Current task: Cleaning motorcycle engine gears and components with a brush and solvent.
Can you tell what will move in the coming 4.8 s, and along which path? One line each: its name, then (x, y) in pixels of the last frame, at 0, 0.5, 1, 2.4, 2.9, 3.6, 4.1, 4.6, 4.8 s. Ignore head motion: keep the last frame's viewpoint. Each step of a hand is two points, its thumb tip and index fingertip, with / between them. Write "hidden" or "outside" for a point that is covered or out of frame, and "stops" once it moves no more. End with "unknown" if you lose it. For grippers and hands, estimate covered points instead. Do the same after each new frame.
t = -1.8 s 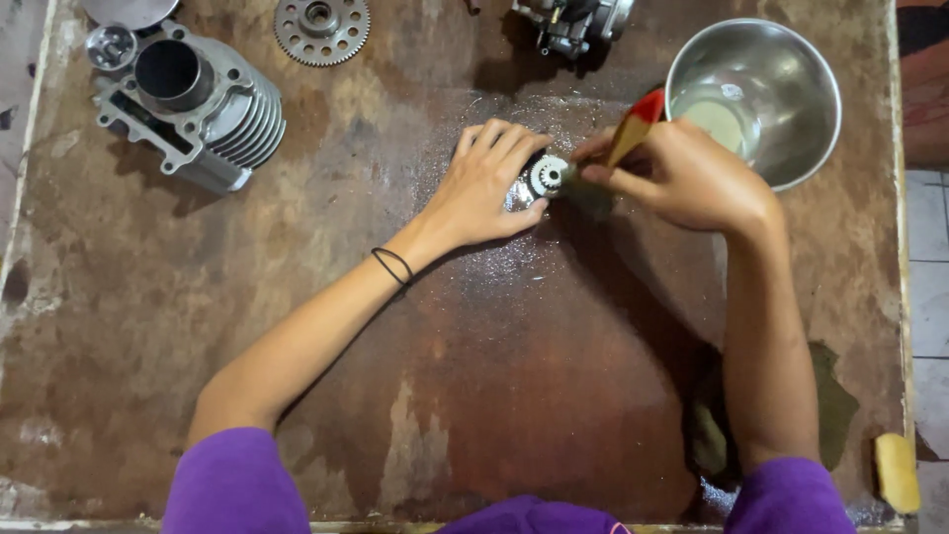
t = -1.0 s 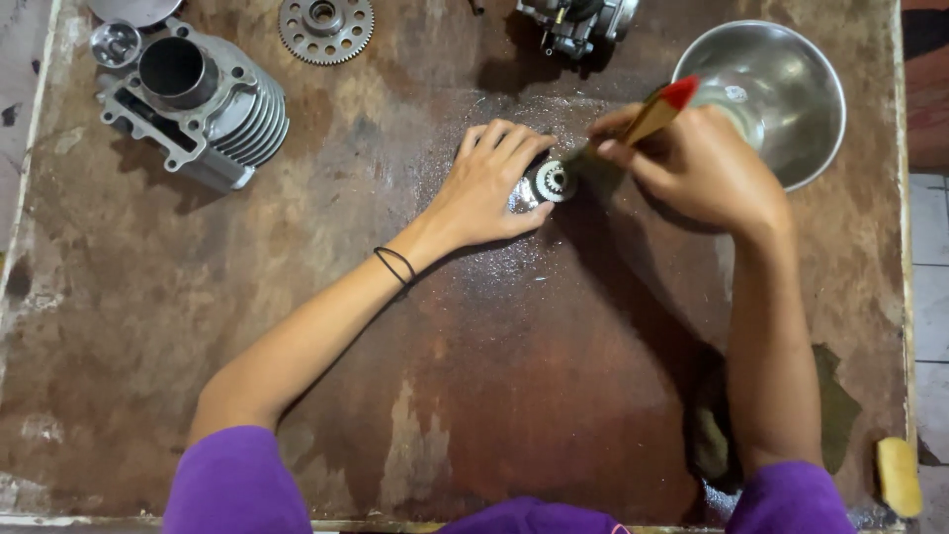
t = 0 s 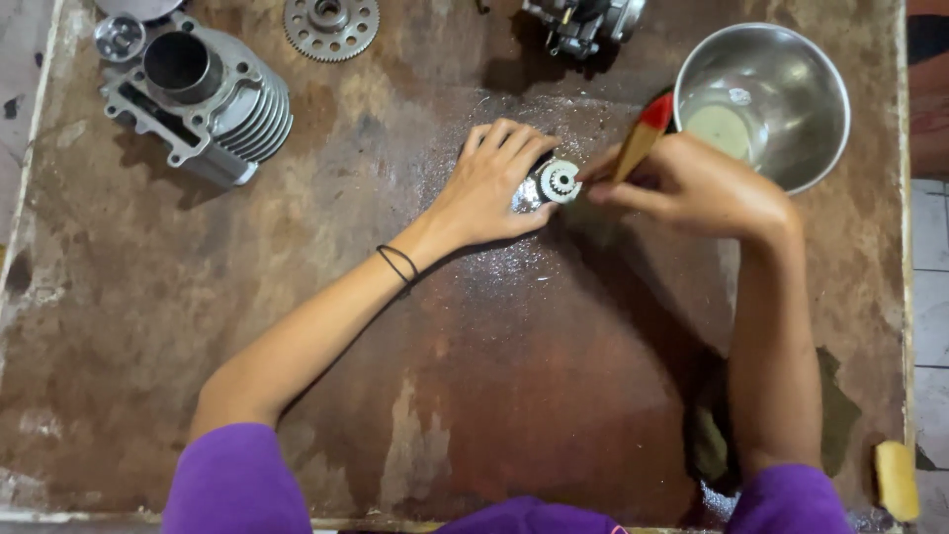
wooden paintbrush with red tip: (629, 157) (642, 138) (639, 135) (627, 145) (628, 137) (633, 151) (636, 127) (638, 142) (623, 160)
right hand: (601, 192)/(589, 167) (611, 172)/(598, 152) (609, 168)/(601, 144) (603, 168)/(595, 144) (600, 159)/(593, 136) (606, 170)/(598, 151) (603, 158)/(596, 134) (609, 166)/(602, 146) (602, 183)/(595, 166)

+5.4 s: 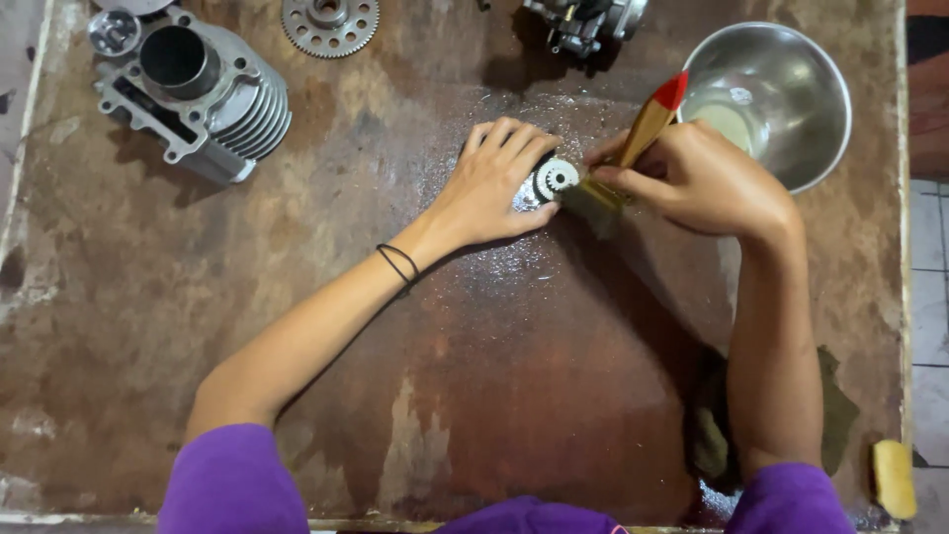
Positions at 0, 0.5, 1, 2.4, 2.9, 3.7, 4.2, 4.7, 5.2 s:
wooden paintbrush with red tip: (635, 148) (644, 123) (645, 144) (646, 124) (645, 152) (648, 129) (638, 150) (635, 133) (647, 157)

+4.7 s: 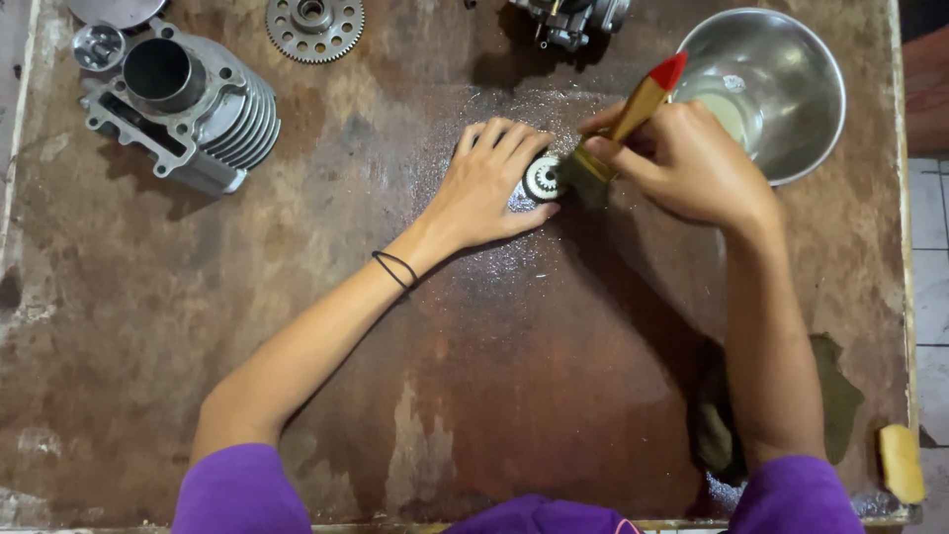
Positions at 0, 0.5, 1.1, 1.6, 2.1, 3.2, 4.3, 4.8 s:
wooden paintbrush with red tip: (626, 128) (639, 152) (628, 141) (641, 117) (637, 140) (645, 115) (594, 153) (613, 155)
right hand: (599, 158)/(597, 147) (614, 178)/(603, 162) (601, 171)/(594, 153) (609, 156)/(598, 140) (609, 164)/(602, 148) (610, 143)/(601, 124) (577, 176)/(561, 150) (579, 185)/(568, 158)

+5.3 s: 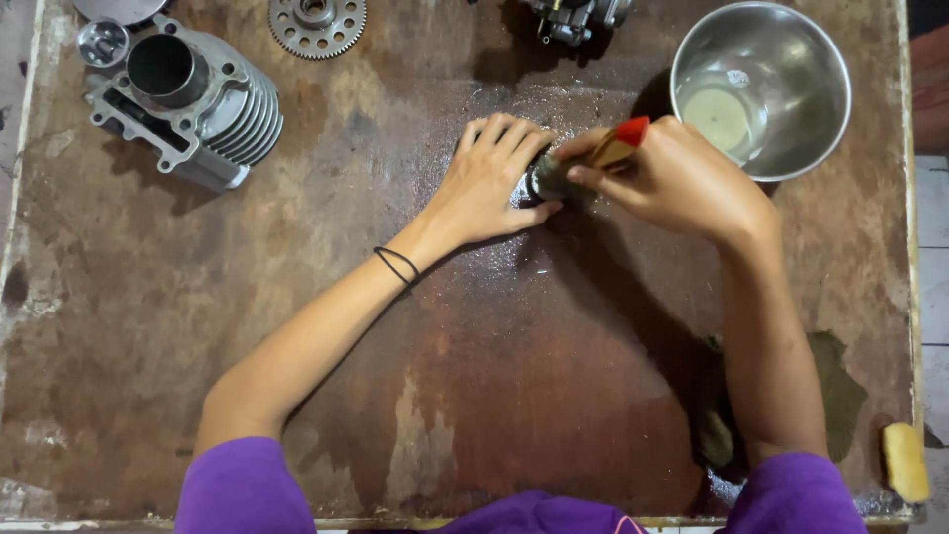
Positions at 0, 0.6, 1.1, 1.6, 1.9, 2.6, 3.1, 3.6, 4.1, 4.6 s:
wooden paintbrush with red tip: (602, 154) (597, 147) (613, 153) (595, 153) (603, 153) (623, 150) (620, 140) (612, 151) (633, 147) (634, 127)
left hand: (552, 210)/(546, 135) (552, 209)/(546, 136) (550, 209)/(547, 135) (554, 210)/(546, 137) (555, 209)/(547, 135) (554, 209)/(545, 136) (555, 208)/(548, 135) (555, 210)/(548, 135) (555, 208)/(549, 134) (538, 197)/(549, 133)
right hand: (579, 177)/(568, 151) (575, 175)/(563, 151) (577, 181)/(565, 156) (577, 176)/(565, 150) (582, 180)/(568, 155) (592, 177)/(580, 152) (590, 165)/(580, 141) (589, 177)/(582, 154) (601, 173)/(594, 151) (603, 158)/(596, 135)

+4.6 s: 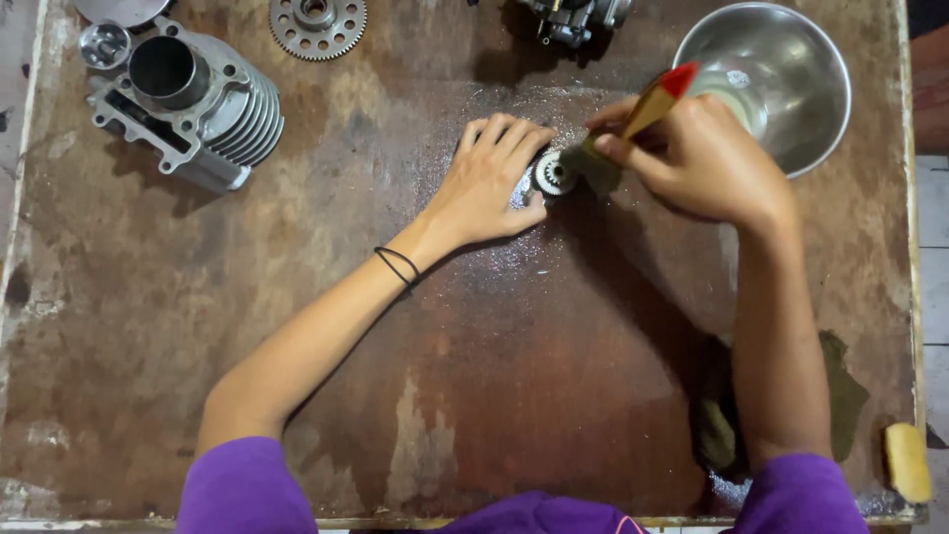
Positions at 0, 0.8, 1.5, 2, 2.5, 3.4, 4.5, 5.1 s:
wooden paintbrush with red tip: (632, 126) (616, 150) (615, 146) (630, 130) (622, 135) (632, 131) (636, 124) (629, 144)
right hand: (601, 157)/(594, 134) (592, 176)/(585, 153) (593, 172)/(588, 152) (594, 164)/(588, 145) (593, 152)/(586, 134) (596, 169)/(588, 146) (599, 165)/(587, 141) (596, 174)/(587, 149)

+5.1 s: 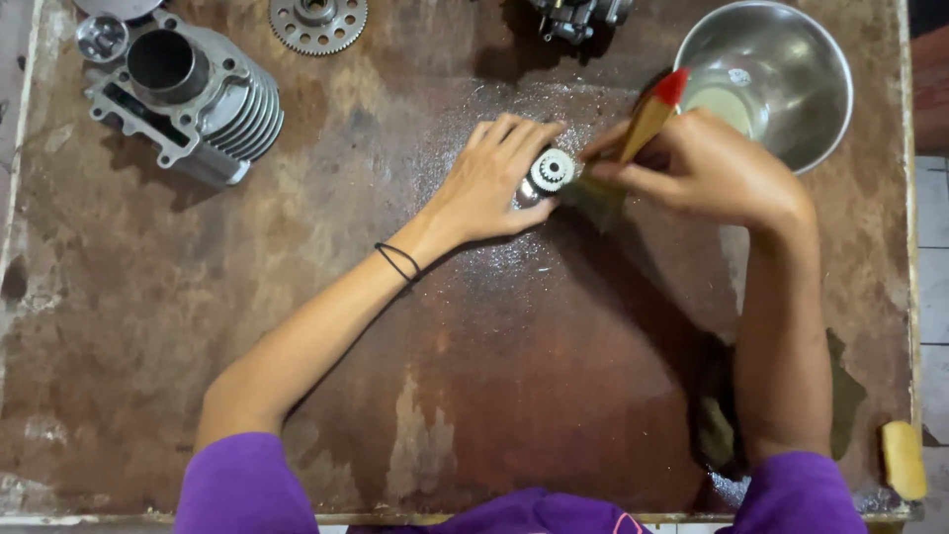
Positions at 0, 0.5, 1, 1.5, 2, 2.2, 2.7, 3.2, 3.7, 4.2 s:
wooden paintbrush with red tip: (635, 142) (626, 143) (638, 119) (626, 133) (645, 119) (625, 142) (647, 117) (628, 141) (645, 115) (629, 133)
right hand: (601, 172)/(592, 148) (600, 169)/(593, 144) (603, 155)/(596, 134) (601, 162)/(594, 144) (608, 157)/(599, 134) (601, 169)/(595, 149) (609, 157)/(597, 134) (605, 167)/(599, 150) (609, 153)/(600, 131) (603, 162)/(601, 143)

